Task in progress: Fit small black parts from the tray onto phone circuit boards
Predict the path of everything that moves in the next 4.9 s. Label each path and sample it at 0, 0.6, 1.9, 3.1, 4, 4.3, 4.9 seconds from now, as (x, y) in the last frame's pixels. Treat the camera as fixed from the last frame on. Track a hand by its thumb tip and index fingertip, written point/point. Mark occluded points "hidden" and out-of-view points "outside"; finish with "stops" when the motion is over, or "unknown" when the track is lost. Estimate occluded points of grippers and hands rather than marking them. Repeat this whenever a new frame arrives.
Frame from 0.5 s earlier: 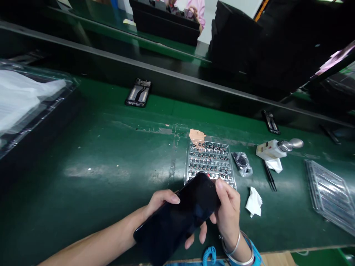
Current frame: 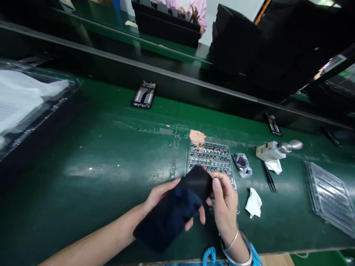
black phone assembly: (173, 209) (194, 132) (219, 112) stops
small black part: hidden hidden (194, 194) (191, 191) (190, 187) stops
left hand: (183, 176)/(209, 200) (185, 176)/(187, 152) (197, 192)/(187, 209) (190, 193)/(189, 201) (192, 188)/(191, 197) stops
right hand: (215, 180)/(209, 180) (215, 141)/(210, 142) (192, 199)/(195, 204) (252, 178)/(252, 177) (247, 173)/(248, 172) (245, 174)/(246, 173) (200, 192)/(199, 192)

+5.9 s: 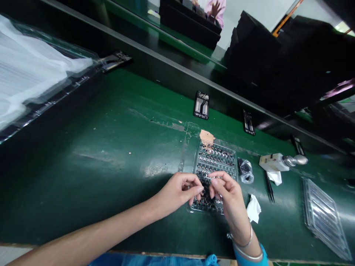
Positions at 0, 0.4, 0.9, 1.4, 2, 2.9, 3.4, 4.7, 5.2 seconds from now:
black phone assembly: (201, 106) (204, 104) (209, 101) (207, 213) (204, 220) (203, 218) (200, 219) (207, 206) (207, 204)
small black part: (202, 189) (195, 171) (190, 159) (207, 195) (200, 181) hidden hidden hidden hidden
left hand: (206, 189)/(201, 197) (195, 168)/(193, 176) (190, 158)/(188, 166) (208, 194)/(204, 200) (195, 180)/(200, 183) (196, 189)/(204, 190) (202, 197)/(204, 187) (203, 210)/(225, 191) (189, 187)/(221, 208)
right hand: (213, 179)/(209, 177) (206, 115)/(215, 111) (214, 118)/(221, 112) (219, 179)/(215, 176) (208, 187)/(204, 180) (208, 187)/(204, 180) (207, 186)/(209, 194) (226, 184)/(223, 178) (222, 188)/(221, 194)

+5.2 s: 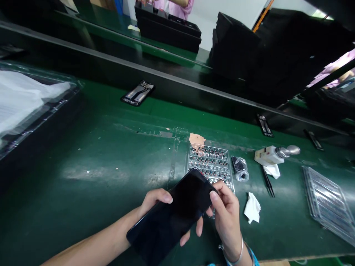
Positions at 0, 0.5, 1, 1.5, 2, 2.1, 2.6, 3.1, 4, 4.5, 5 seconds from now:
black phone assembly: (171, 217) (169, 191) (204, 123) (208, 114) stops
small black part: hidden hidden hidden hidden hidden (207, 178) (199, 208) (195, 202) (194, 199) (190, 190) (188, 186)
left hand: (173, 196)/(210, 213) (171, 168)/(182, 157) (193, 199)/(194, 166) (193, 209)/(195, 171) (192, 207)/(194, 171) (192, 207)/(194, 171) (198, 206)/(188, 222) (195, 202)/(193, 212) (195, 199)/(192, 208) (190, 188)/(187, 197) (188, 183)/(184, 193)
right hand: (211, 191)/(211, 198) (185, 214)/(193, 179) (218, 125)/(215, 129) (219, 163)/(219, 164) (210, 177)/(210, 179) (209, 176)/(210, 179) (202, 208)/(205, 213) (219, 176)/(219, 177) (223, 175)/(223, 178) (194, 196)/(192, 196) (200, 195)/(195, 186)

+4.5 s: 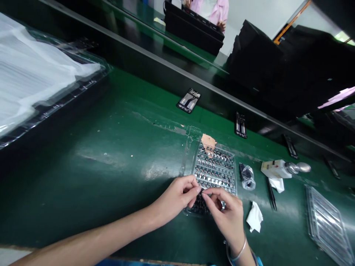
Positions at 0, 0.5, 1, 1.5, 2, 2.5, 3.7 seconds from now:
white wiping cloth: (255, 216) (255, 216) (255, 216) (255, 216) (255, 216) (267, 208) (211, 194)
right hand: (204, 196)/(202, 196) (209, 196)/(208, 187) (205, 194)/(204, 190) (209, 189)/(211, 193) (229, 194)/(230, 191) (271, 203)/(269, 198) (212, 198)/(206, 190)

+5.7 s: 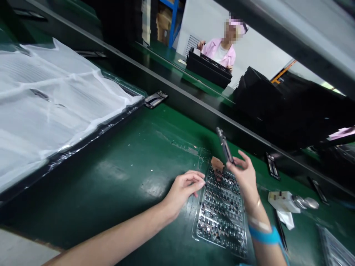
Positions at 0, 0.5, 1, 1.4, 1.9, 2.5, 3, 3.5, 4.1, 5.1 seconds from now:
black phone assembly: (225, 146) (226, 232) (220, 239) (221, 236) (219, 240) (213, 242) (215, 217) (222, 222) (217, 229) (209, 197)
small black part: (205, 183) (218, 219) hidden hidden hidden hidden hidden hidden hidden hidden
left hand: (207, 184)/(206, 187) (216, 213)/(215, 219) (208, 208)/(216, 211) (207, 213)/(215, 214) (213, 221)/(214, 211) (212, 213)/(206, 213) (213, 240)/(225, 201) (206, 205)/(234, 226) (213, 216)/(238, 240) (206, 183)/(193, 160)
right hand: (226, 163)/(239, 152) (229, 203)/(223, 201) (218, 213)/(211, 207) (217, 210)/(210, 209) (219, 211)/(218, 218) (213, 212)/(215, 221) (235, 207)/(231, 208) (232, 215)/(229, 218) (231, 212)/(233, 229) (200, 239)/(206, 202)

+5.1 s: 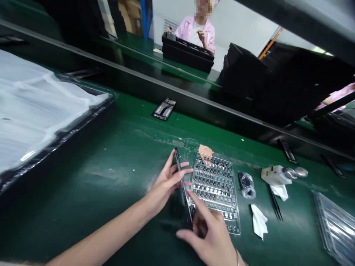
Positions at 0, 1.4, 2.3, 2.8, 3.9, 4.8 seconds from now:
black phone assembly: (183, 186) (233, 130) stops
small black part: hidden hidden hidden (216, 189) (216, 201) (215, 193)
left hand: (185, 172)/(175, 151) (188, 176)/(188, 164) (194, 183)/(198, 176) (218, 188)/(209, 199) (216, 198)/(210, 209) (217, 190)/(213, 197)

